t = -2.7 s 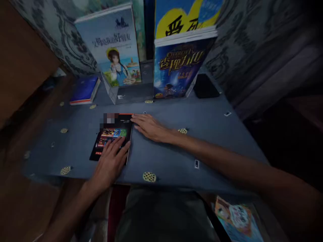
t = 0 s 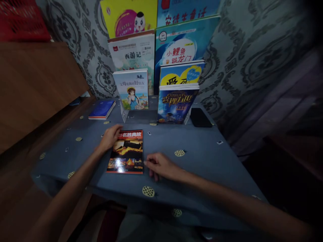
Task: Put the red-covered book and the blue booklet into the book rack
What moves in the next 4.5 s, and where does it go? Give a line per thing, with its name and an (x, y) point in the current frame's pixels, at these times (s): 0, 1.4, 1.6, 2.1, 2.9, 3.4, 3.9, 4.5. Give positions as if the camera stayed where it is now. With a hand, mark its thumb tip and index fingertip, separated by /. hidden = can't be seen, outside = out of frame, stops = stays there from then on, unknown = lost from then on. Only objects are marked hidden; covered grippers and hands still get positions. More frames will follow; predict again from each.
red-covered book: (127, 151) (129, 149) (128, 149) (123, 145) (122, 147) (122, 147) (123, 148) (123, 144)
left hand: (120, 129)/(124, 127) (134, 155)/(136, 149) (140, 172)/(145, 162) (133, 159)/(132, 156) (137, 140)/(132, 142) (137, 140)/(133, 142) (127, 151)/(132, 145) (126, 164)/(129, 152)
right hand: (141, 163)/(147, 168) (140, 139)/(136, 134) (140, 139)/(135, 134) (145, 134)/(138, 130) (147, 131)/(142, 125) (148, 131)/(142, 125) (143, 138)/(140, 138) (132, 135)/(130, 131)

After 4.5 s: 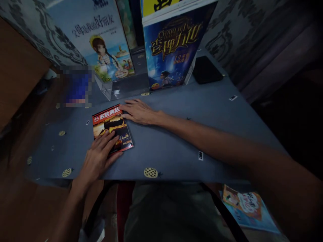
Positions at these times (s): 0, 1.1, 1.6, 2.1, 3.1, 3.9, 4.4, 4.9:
red-covered book: (112, 130) (112, 129) (109, 131) (109, 132) (112, 131) (110, 128) (108, 117) (100, 106)
left hand: (120, 151)/(121, 137) (121, 150)/(122, 137) (121, 129)/(124, 120) (118, 116)/(122, 110) (86, 118)/(87, 113) (88, 112)/(92, 111) (82, 94)/(85, 94) unknown
right hand: (121, 116)/(118, 112) (125, 131)/(124, 139) (132, 151)/(133, 154) (131, 151)/(131, 153) (116, 122)/(114, 110) (111, 112)/(112, 98) (111, 99)/(115, 103) (110, 89)/(113, 99)

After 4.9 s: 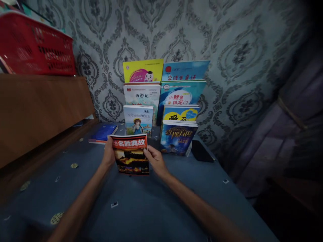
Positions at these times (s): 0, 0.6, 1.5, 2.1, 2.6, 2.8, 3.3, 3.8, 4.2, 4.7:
red-covered book: (131, 155) (129, 168) (129, 169) (130, 159) (134, 128) (136, 119) (138, 124) (139, 129) (139, 135) (138, 134)
right hand: (143, 149)/(139, 153) (147, 178)/(139, 176) (146, 179)/(139, 176) (145, 166)/(144, 173) (147, 132)/(146, 137) (151, 122)/(148, 122) (150, 127)/(150, 128) (150, 131)/(149, 130) (150, 133)/(150, 133) (150, 135)/(152, 132)

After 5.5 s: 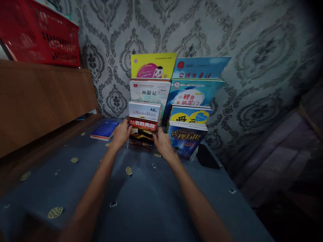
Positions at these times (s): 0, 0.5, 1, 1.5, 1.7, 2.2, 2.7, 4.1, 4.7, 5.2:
right hand: (154, 135)/(156, 132) (156, 131)/(157, 130) (156, 131)/(155, 130) (156, 132)/(155, 132) (156, 132)/(155, 132) (154, 131)/(156, 128) (155, 129)/(157, 122) (136, 137)/(138, 127) (141, 136)/(145, 130) (148, 146)/(154, 141)

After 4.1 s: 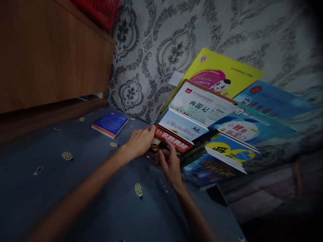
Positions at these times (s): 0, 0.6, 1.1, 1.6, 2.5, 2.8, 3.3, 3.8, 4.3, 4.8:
left hand: (150, 136)/(152, 132) (148, 137)/(154, 128) (148, 137)/(153, 128) (150, 137)/(154, 127) (149, 137)/(152, 128) (151, 136)/(152, 129) (155, 135)/(151, 133) (154, 134)/(151, 131) (154, 134)/(155, 125) (156, 130)/(153, 121)
right hand: (159, 151)/(162, 139) (167, 152)/(169, 145) (166, 165)/(170, 157) (166, 166)/(168, 159) unknown

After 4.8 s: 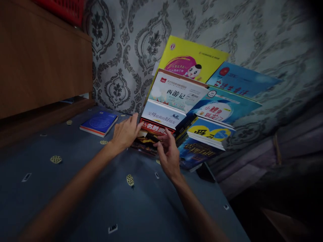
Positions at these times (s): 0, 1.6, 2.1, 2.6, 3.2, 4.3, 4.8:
blue booklet: (99, 122) (104, 162) (122, 184) (139, 184) (144, 180) (138, 182) (142, 185)
left hand: (140, 122)/(137, 115) (121, 166)/(119, 170) (131, 175)/(129, 171) (127, 177)/(122, 173) (132, 182)/(134, 170) (113, 174)/(120, 162) (110, 173)/(119, 160)
right hand: (159, 142)/(164, 127) (145, 174)/(138, 169) (155, 178)/(149, 173) (157, 182)/(150, 175) (136, 185)/(132, 168) (147, 181)/(142, 169) (122, 217)/(106, 218)

